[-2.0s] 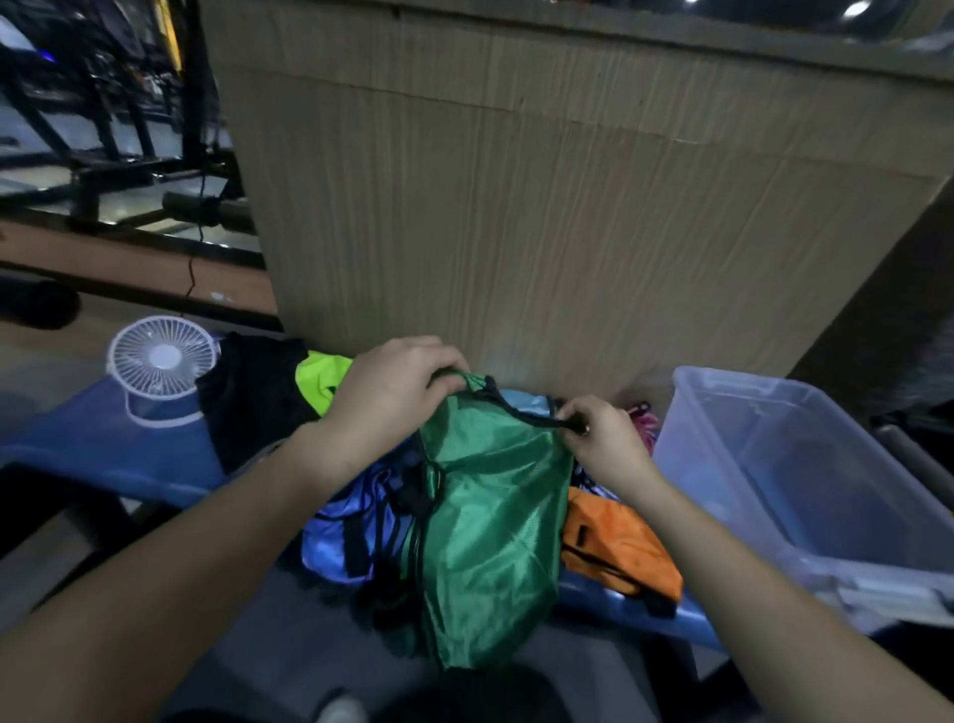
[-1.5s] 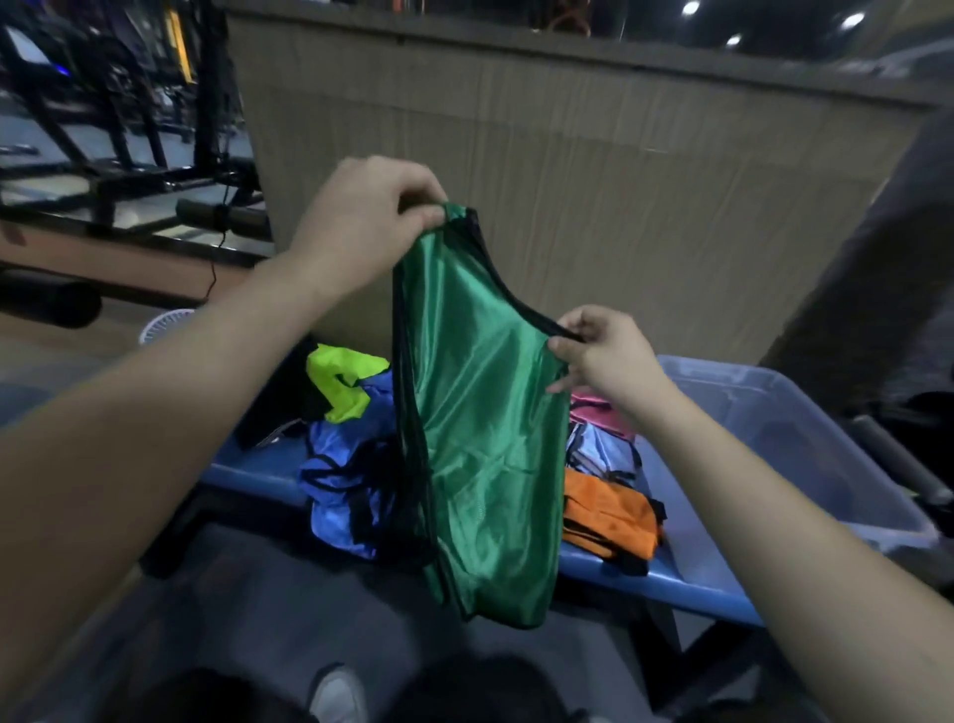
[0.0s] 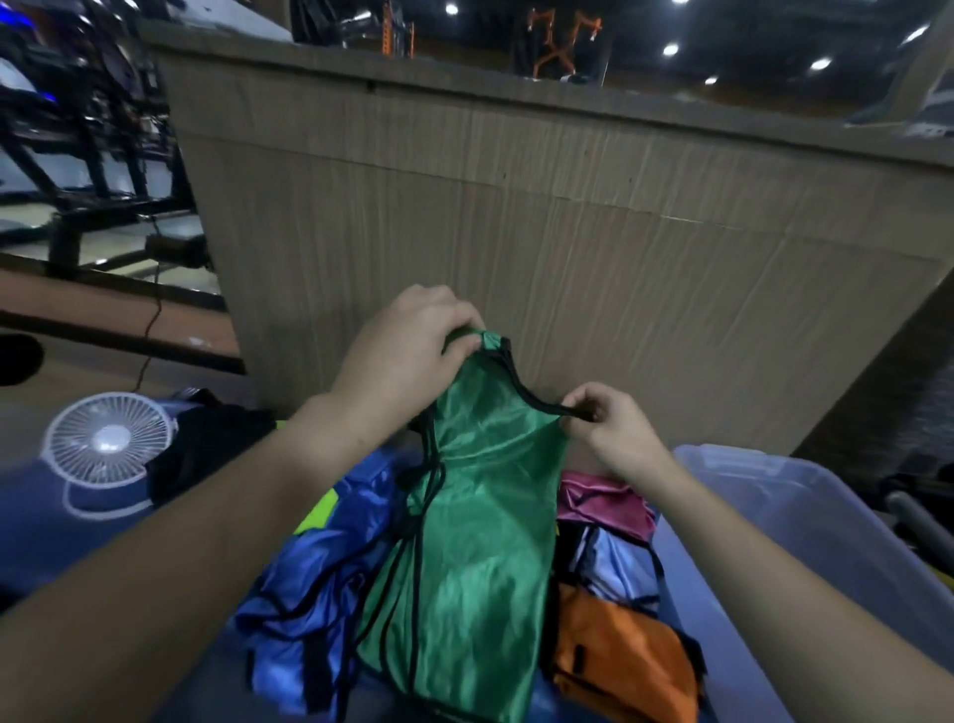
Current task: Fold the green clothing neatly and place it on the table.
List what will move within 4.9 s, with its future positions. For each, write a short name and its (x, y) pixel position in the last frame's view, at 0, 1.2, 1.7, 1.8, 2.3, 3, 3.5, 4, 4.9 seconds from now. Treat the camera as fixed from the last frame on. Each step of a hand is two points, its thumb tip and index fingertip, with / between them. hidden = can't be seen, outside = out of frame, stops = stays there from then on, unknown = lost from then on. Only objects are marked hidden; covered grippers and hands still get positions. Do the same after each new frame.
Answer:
green sports vest with black trim: (474, 537) (468, 610) (475, 605) (477, 604) (470, 578) (477, 537) (460, 607) (458, 631) (487, 610)
left hand: (477, 334)/(480, 334) (442, 550)/(445, 549) (459, 494)/(453, 474) (459, 495)/(452, 480) (442, 454)/(438, 452) (445, 419)/(443, 418) (413, 567)/(418, 556) (407, 702)/(410, 669) (414, 464)/(425, 454)
right hand: (566, 425)/(566, 418) (549, 527)/(542, 512) (531, 513)/(530, 490) (530, 511)/(528, 491) (538, 477)/(537, 470) (541, 452)/(537, 450) (545, 584)/(526, 568) (518, 696)/(511, 657) (581, 488)/(576, 498)

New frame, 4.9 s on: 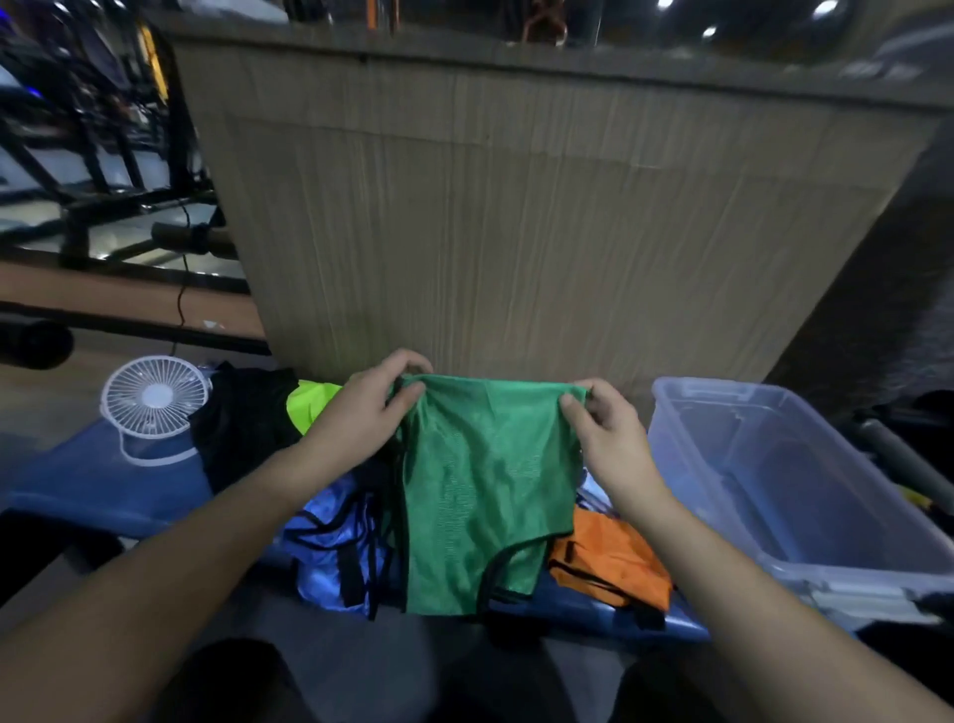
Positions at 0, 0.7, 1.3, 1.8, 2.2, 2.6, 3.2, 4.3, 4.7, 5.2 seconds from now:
green sports vest with black trim: (486, 484) (509, 458) (518, 437) (510, 403) (498, 437) (496, 462) (496, 469) (493, 465) (469, 463) (455, 516)
left hand: (422, 384)/(431, 375) (426, 376)/(413, 363) (453, 331)/(445, 324) (466, 327)/(462, 320) (449, 393)/(454, 382) (447, 465)/(449, 454) (447, 481)/(447, 481) (510, 434)/(511, 399) (483, 411)/(481, 399) (424, 456)/(434, 443)
right hand: (564, 399)/(560, 407) (593, 339)/(590, 350) (610, 320)/(613, 335) (577, 327)/(577, 335) (574, 402)/(565, 394) (580, 461)/(564, 456) (557, 495)/(547, 488) (529, 427)/(526, 398) (517, 453)/(511, 435) (501, 466)/(511, 464)

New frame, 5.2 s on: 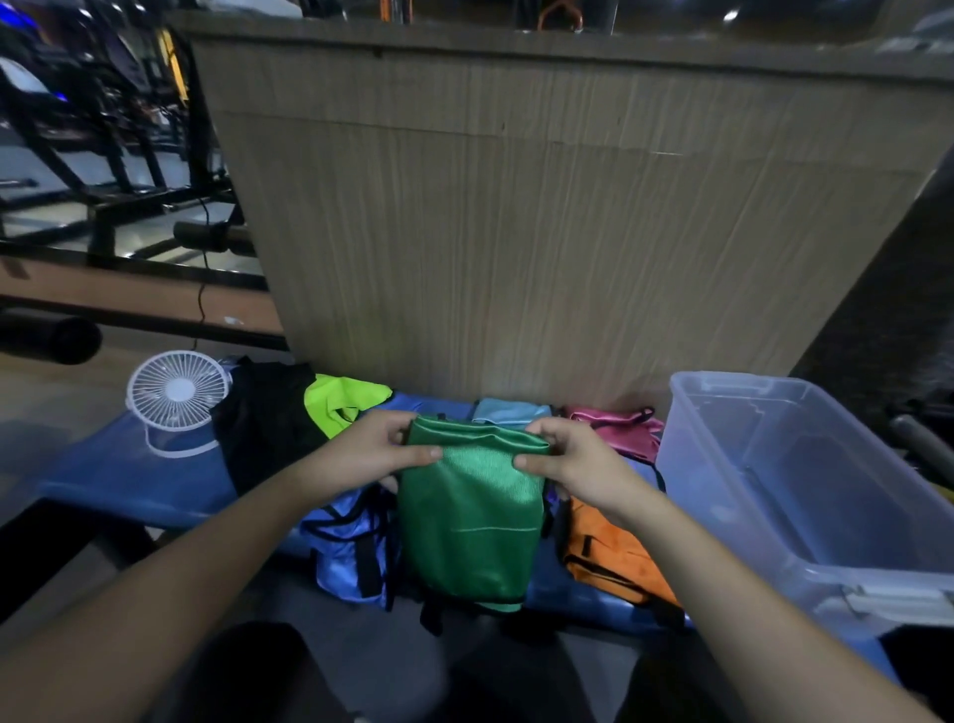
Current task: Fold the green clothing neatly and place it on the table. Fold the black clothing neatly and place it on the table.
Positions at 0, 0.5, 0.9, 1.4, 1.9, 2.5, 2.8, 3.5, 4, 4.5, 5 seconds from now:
green sports vest with black trim: (471, 510) (491, 442) (489, 456) (484, 478) (482, 484) (483, 494) (484, 481) (520, 391) (519, 402) stops
left hand: (439, 451)/(450, 438) (476, 380)/(475, 376) (464, 421)/(468, 406) (453, 498)/(462, 487) (457, 477)/(452, 458) (453, 493)/(453, 475) (450, 479)/(451, 454) (504, 391)/(502, 370) (503, 412)/(504, 397) (468, 407)/(468, 397) (312, 524)/(312, 498)
right hand: (517, 460)/(527, 459) (533, 393)/(537, 391) (531, 427)/(529, 417) (529, 498)/(517, 488) (508, 479)/(510, 471) (514, 486)/(517, 455) (518, 475)/(528, 449) (536, 392)/(551, 373) (539, 419)/(551, 405) (507, 411)/(510, 397) (391, 498)/(395, 463)

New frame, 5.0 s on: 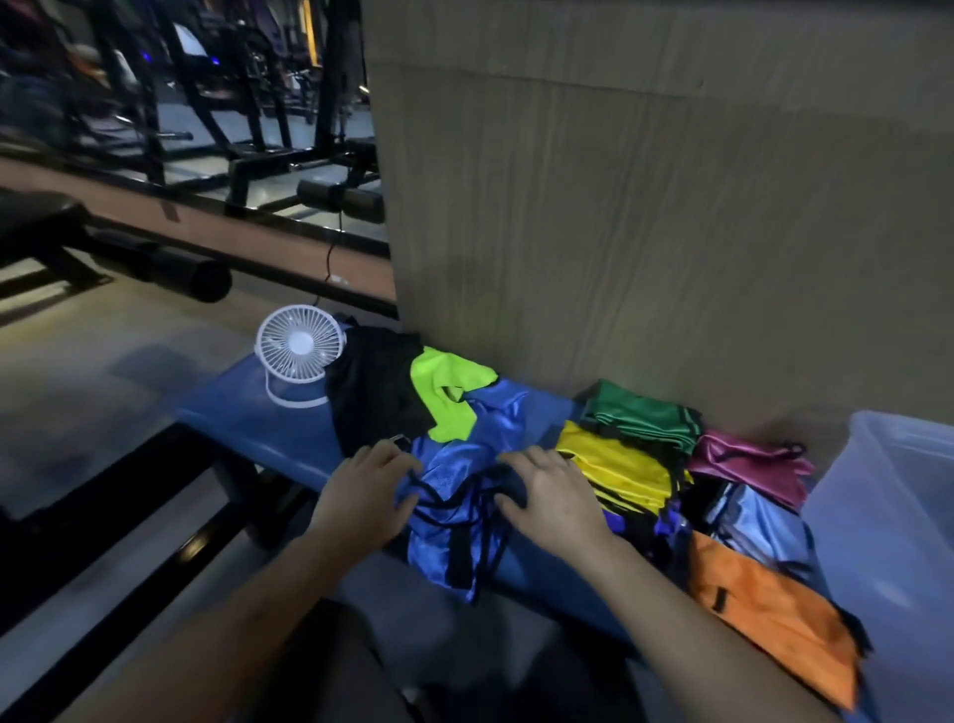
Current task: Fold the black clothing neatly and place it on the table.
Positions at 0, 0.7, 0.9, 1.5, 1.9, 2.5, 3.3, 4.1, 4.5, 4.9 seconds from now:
black sports vest: (376, 388) (376, 388) (376, 388) (376, 368) (400, 361) (493, 512) outside (544, 651) outside outside
left hand: (412, 506)/(414, 478) (376, 469)/(371, 434) (379, 453)/(369, 427) (388, 411)/(390, 408) (405, 348)/(408, 346) (544, 390)/(551, 382) (711, 682)/(692, 692) (576, 559)/(572, 564) (578, 592)/(557, 560) (579, 650)/(584, 590)
right hand: (496, 496)/(501, 458) (431, 441)/(434, 417) (412, 446)/(412, 417) (404, 420)/(403, 407) (422, 351)/(413, 341) (581, 395)/(555, 380) (720, 646)/(693, 630) (609, 565)/(596, 564) (589, 641)/(597, 629) (594, 643)/(580, 630)

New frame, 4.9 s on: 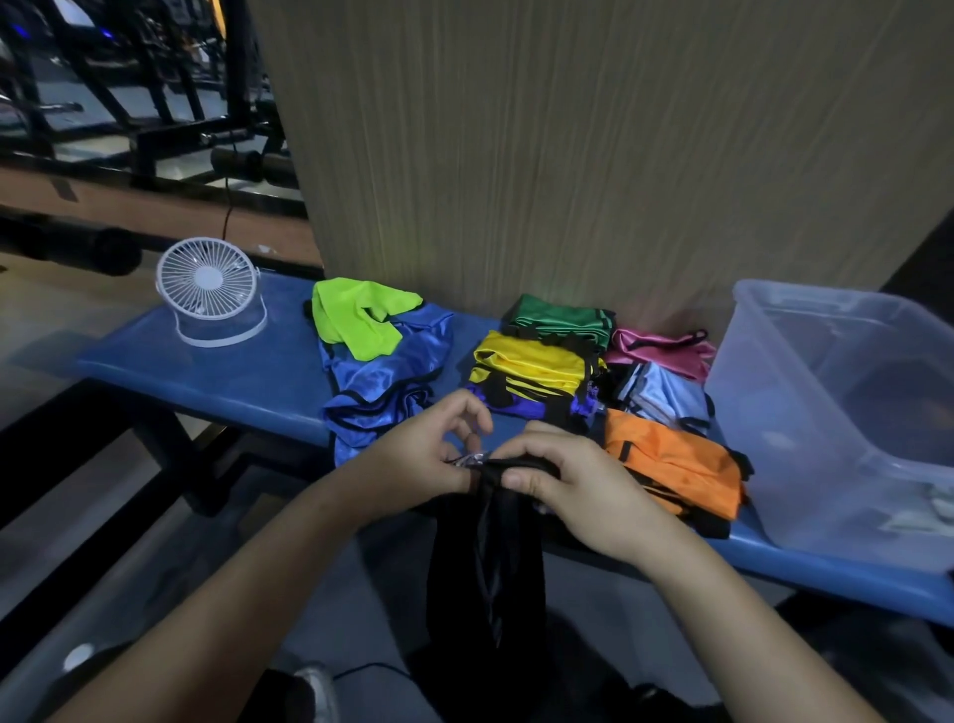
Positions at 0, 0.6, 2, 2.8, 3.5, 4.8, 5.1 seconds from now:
black sports vest: (489, 581) (486, 584) (494, 589) (483, 576) (475, 575) (506, 533) (526, 464)
left hand: (489, 487)/(491, 436) (467, 454)/(474, 442) (471, 476)/(479, 468) (478, 453)/(483, 441) (485, 450)/(479, 447) (460, 190)/(453, 181) outside
right hand: (500, 475)/(486, 466) (483, 477)/(480, 482) (485, 473)/(498, 469) (499, 478)/(517, 483) (483, 502)/(492, 487) (616, 474)/(658, 487) (651, 351)/(695, 366)

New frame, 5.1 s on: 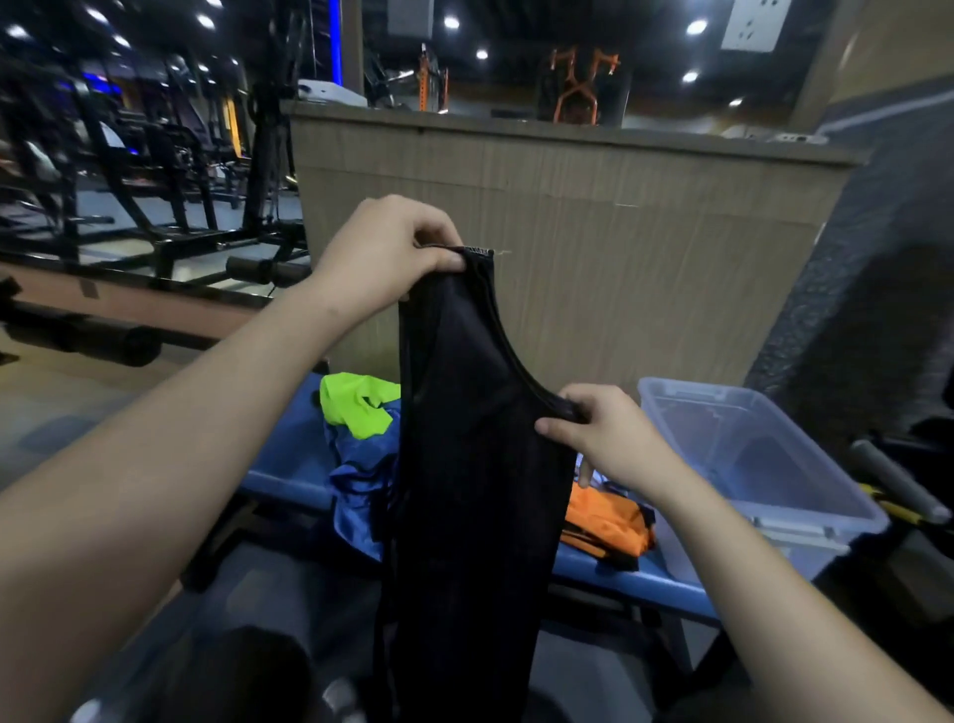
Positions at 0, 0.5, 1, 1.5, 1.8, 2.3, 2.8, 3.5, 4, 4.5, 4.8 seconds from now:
black sports vest: (474, 492) (490, 381) (491, 361) (484, 388) (466, 440) (463, 431) (495, 349) (519, 366) (504, 438) (505, 452) (506, 461)
left hand: (461, 260)/(462, 257) (489, 220)/(489, 221) (496, 203)/(494, 201) (482, 253)/(483, 251) (460, 320)/(461, 321) (445, 295)/(446, 292) (488, 147)/(487, 143) (517, 226)/(516, 224) (501, 341)/(498, 346) (493, 486)/(490, 487) (500, 532)/(498, 523)
right hand: (541, 422)/(561, 430) (536, 343)/(546, 345) (536, 305)/(541, 307) (532, 340)/(534, 336) (533, 390)/(529, 379) (522, 377)/(521, 370) (571, 274)/(570, 267) (571, 310)/(571, 304) (570, 396)/(556, 384) (568, 471)/(553, 461) (571, 473)/(552, 468)

